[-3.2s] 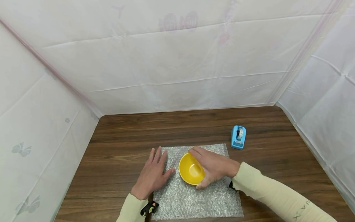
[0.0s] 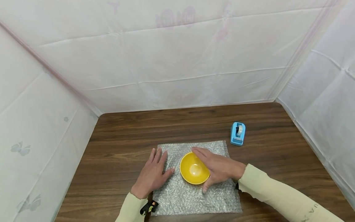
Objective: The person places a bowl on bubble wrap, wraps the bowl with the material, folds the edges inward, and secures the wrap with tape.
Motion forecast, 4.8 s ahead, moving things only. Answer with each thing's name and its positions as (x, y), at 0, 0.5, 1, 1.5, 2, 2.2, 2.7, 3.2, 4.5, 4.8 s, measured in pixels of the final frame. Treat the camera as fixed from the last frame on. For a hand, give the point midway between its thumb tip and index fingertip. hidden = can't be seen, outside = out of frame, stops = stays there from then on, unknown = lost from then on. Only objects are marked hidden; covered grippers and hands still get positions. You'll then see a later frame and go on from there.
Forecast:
right hand: (192, 171) (197, 169) (201, 168) (207, 169) (216, 167) (218, 166) (220, 172) (222, 179) (219, 176) (217, 172)

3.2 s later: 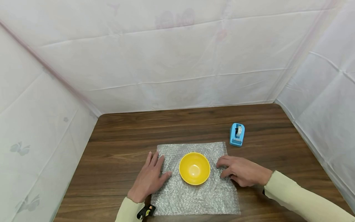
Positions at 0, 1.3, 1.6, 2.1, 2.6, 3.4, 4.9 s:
left hand: (162, 166) (175, 178) (181, 181) (197, 192) (205, 195) (196, 187) (183, 163)
right hand: (221, 179) (218, 176) (216, 173) (214, 168) (212, 167) (214, 167) (208, 164)

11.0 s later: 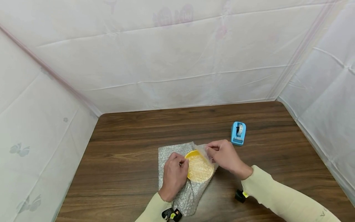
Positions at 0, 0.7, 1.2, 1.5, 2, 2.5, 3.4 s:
right hand: (201, 149) (190, 159) (187, 165) (186, 167) (187, 166) (187, 169) (206, 152)

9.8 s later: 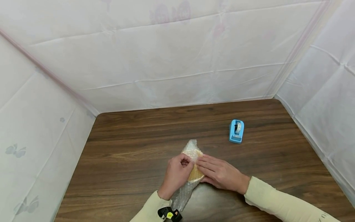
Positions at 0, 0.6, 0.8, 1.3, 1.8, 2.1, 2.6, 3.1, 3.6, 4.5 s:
bubble wrap sheet: (189, 175) (189, 174) (189, 174) (189, 174) (188, 173) (187, 172) (187, 172) (186, 172) (183, 173) (181, 175)
left hand: (188, 163) (189, 163) (189, 163) (192, 166) (196, 169) (199, 173) (196, 177) (195, 178) (176, 183) (153, 202)

